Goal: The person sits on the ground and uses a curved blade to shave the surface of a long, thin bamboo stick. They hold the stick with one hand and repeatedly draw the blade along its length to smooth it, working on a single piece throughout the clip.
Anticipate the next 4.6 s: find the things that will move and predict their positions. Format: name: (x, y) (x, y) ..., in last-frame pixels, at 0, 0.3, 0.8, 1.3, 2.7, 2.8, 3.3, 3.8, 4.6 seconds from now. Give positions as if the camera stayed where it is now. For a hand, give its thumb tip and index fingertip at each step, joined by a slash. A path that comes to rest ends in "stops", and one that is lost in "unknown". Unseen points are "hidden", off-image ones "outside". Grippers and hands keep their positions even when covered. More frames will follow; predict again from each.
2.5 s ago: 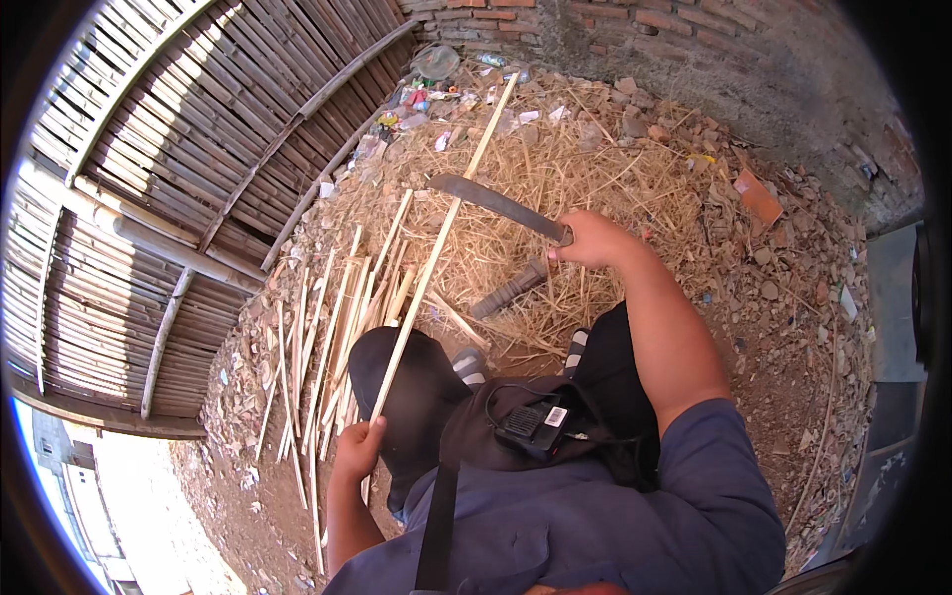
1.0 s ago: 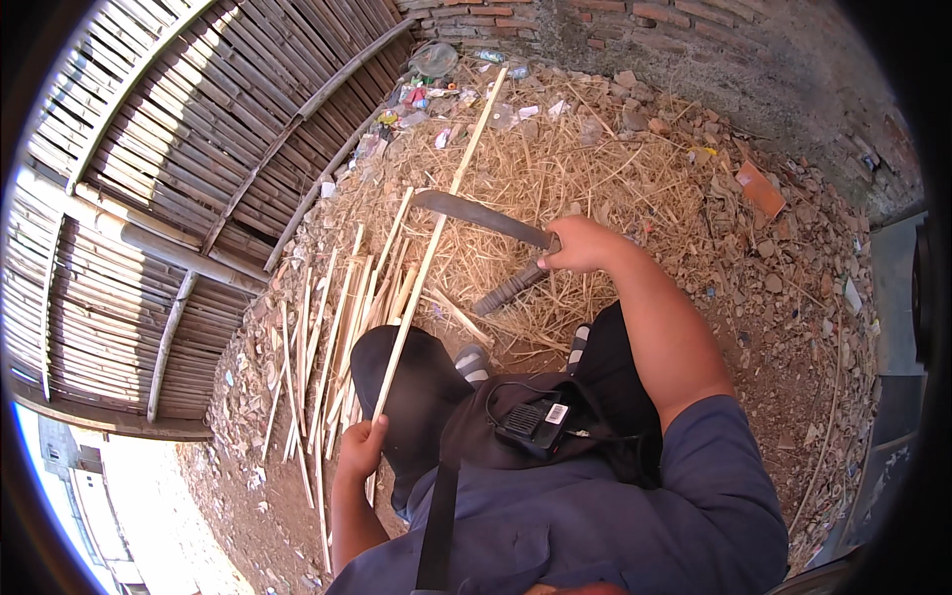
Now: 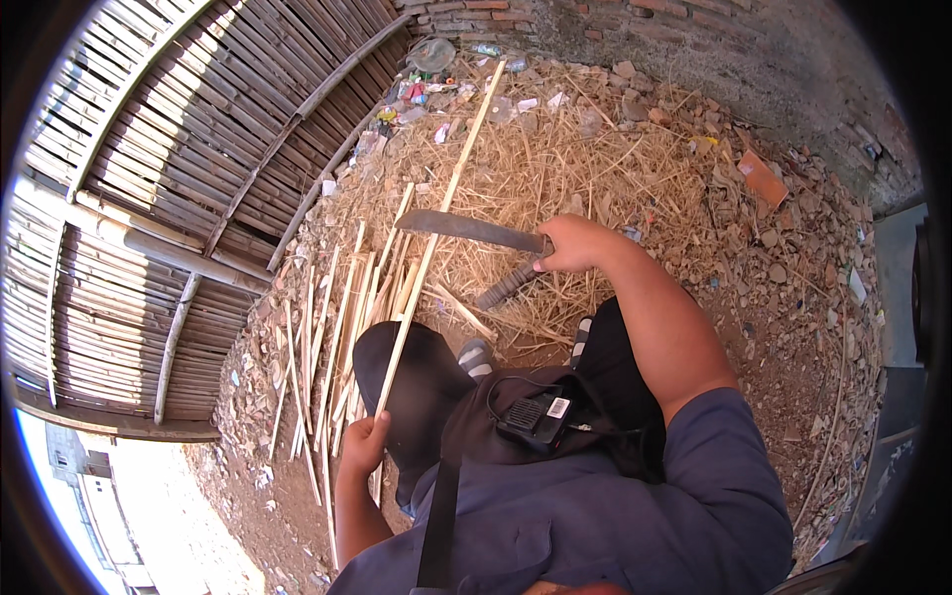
curved metal machete: (483, 232) (487, 228) (469, 260) (477, 246) (481, 233) stops

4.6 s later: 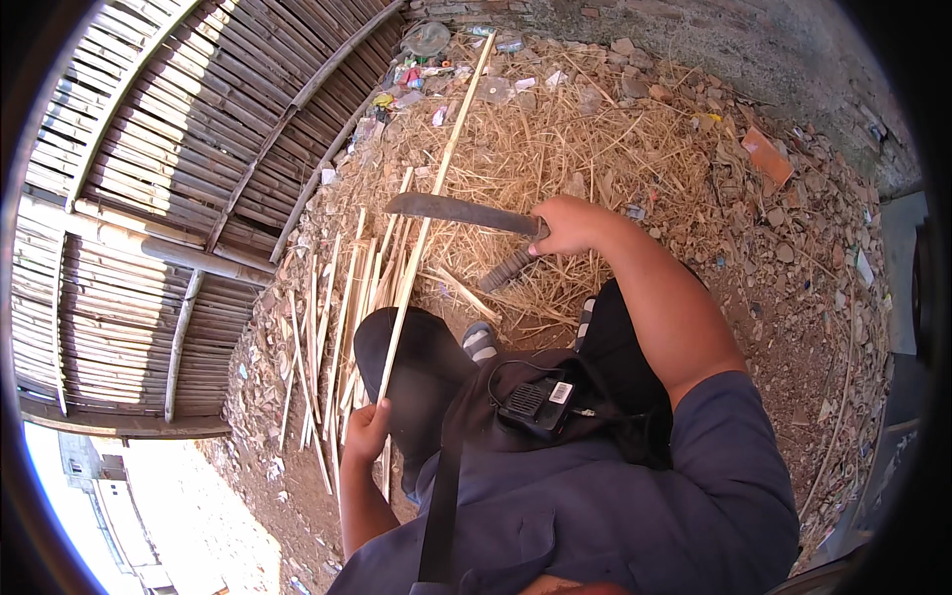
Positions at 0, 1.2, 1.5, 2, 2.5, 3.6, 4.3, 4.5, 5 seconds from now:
curved metal machete: (476, 214) (484, 210) (484, 212) (503, 178) (495, 191) (486, 192) (485, 199) (480, 211) (481, 212)
right hand: (534, 254)/(542, 235) (541, 246)/(550, 224) (537, 251)/(546, 233) (550, 228)/(561, 213) (545, 235)/(556, 215) (536, 243)/(546, 222) (541, 249)/(547, 228) stops

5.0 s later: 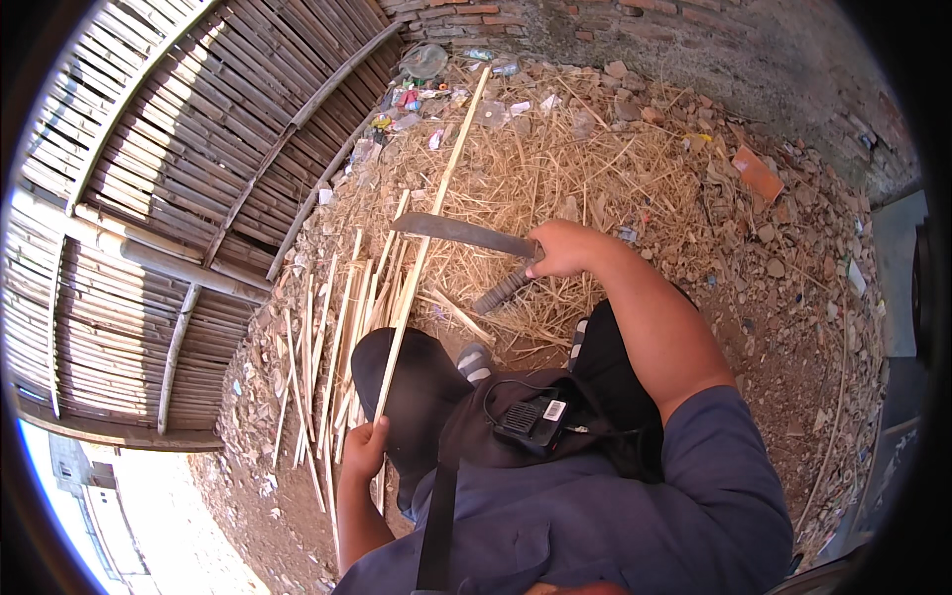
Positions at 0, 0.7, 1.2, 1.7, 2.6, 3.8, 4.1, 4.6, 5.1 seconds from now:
curved metal machete: (476, 235) (475, 250) (475, 253) (474, 252) (469, 252) (469, 254) (482, 232) (474, 237) (463, 272)

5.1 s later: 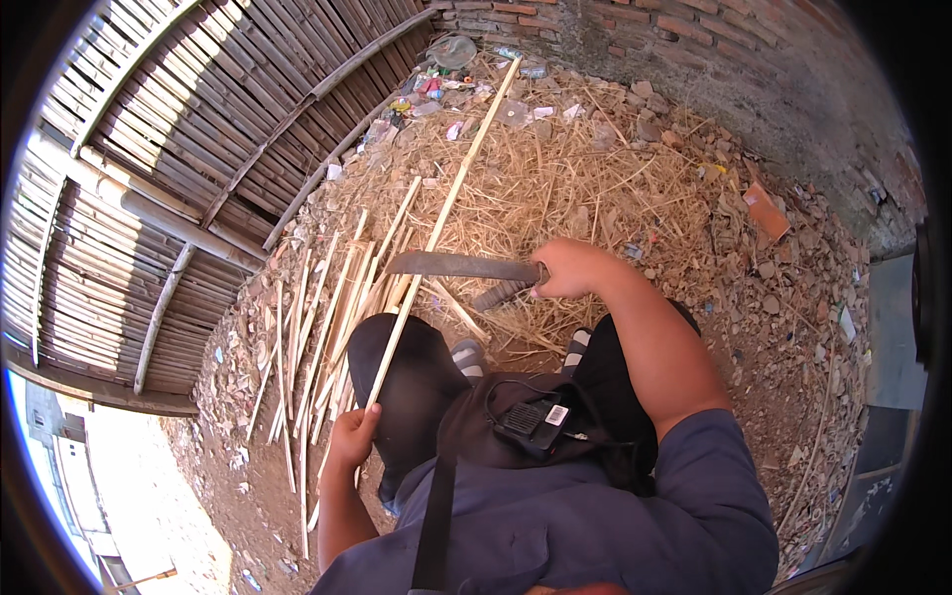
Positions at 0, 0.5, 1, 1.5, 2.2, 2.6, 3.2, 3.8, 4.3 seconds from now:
curved metal machete: (474, 266) (501, 222) (497, 232) (490, 237) (486, 237) (485, 238) (478, 251) (474, 263) (465, 282)
right hand: (539, 294)/(540, 275) (546, 272)/(556, 253) (551, 272)/(560, 255) (541, 278)/(547, 258) (541, 281)/(546, 263) (540, 283)/(545, 267) (540, 281)/(545, 264) (535, 289)/(541, 270) (526, 301)/(537, 283)

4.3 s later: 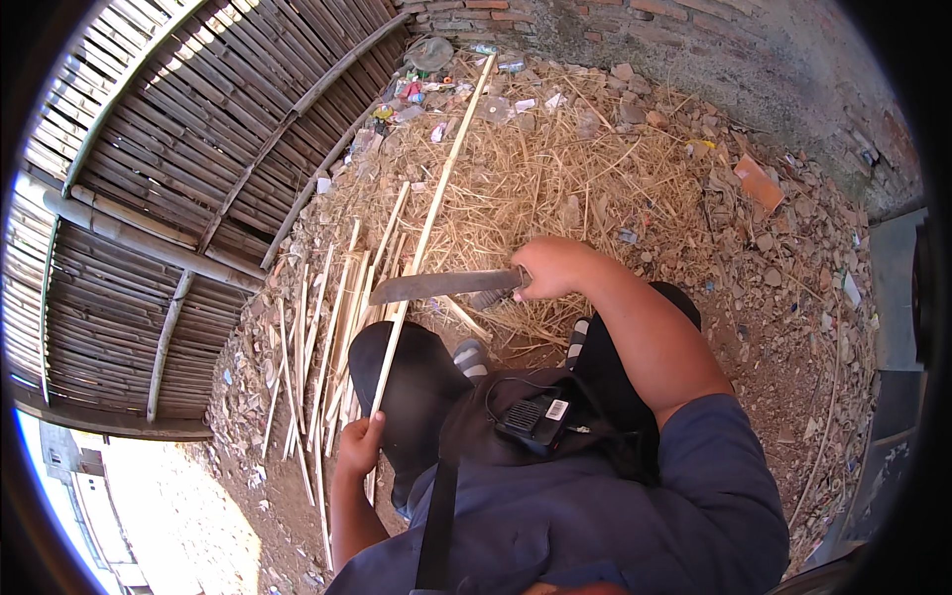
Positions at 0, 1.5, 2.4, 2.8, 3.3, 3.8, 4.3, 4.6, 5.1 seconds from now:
curved metal machete: (458, 283) (487, 211) (451, 299) (460, 251) (476, 207) (473, 213) (465, 224) (446, 292) (460, 258)
long thin bamboo stick: (425, 234) (426, 232) (442, 244) (444, 239) (439, 240) (439, 242) (436, 238) (443, 239) (442, 246)
right hand: (521, 296)/(531, 277) (540, 254)/(549, 239) (517, 310)/(515, 290) (525, 273)/(527, 260) (532, 250)/(539, 238) (532, 251)/(538, 235) (530, 258)/(535, 244) (520, 286)/(519, 272) (533, 274)/(536, 261)

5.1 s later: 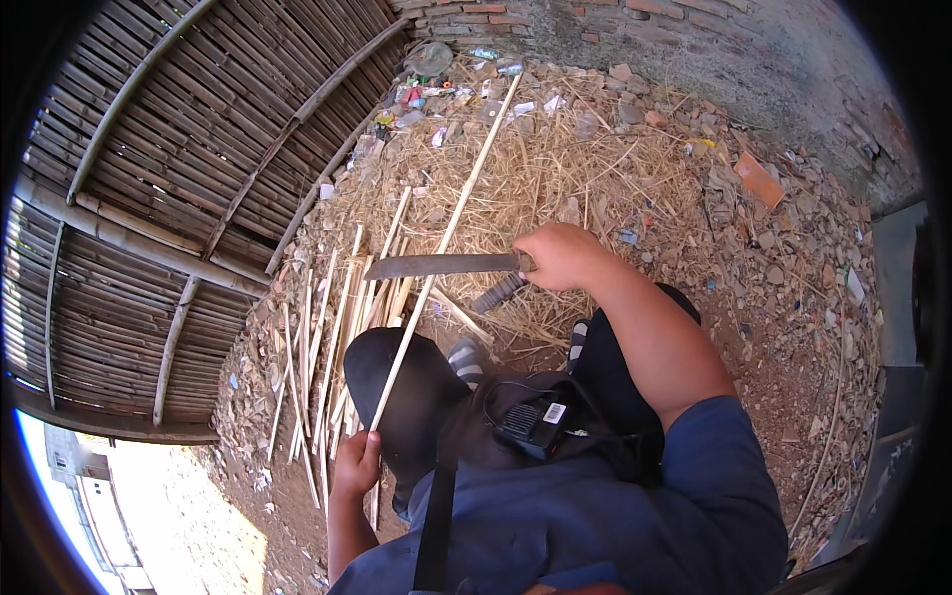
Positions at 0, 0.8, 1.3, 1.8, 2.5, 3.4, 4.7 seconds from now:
curved metal machete: (457, 263) (456, 279) (449, 294) (452, 266) (450, 288) (487, 200) (483, 209)
long thin bamboo stick: (440, 251) (464, 252) (462, 255) (460, 252) stops
right hand: (529, 277)/(532, 265) (523, 293)/(526, 272) (514, 297)/(520, 278) (518, 284)/(524, 262) (515, 291)/(517, 271) (531, 243)/(539, 229) (534, 250)/(540, 233)

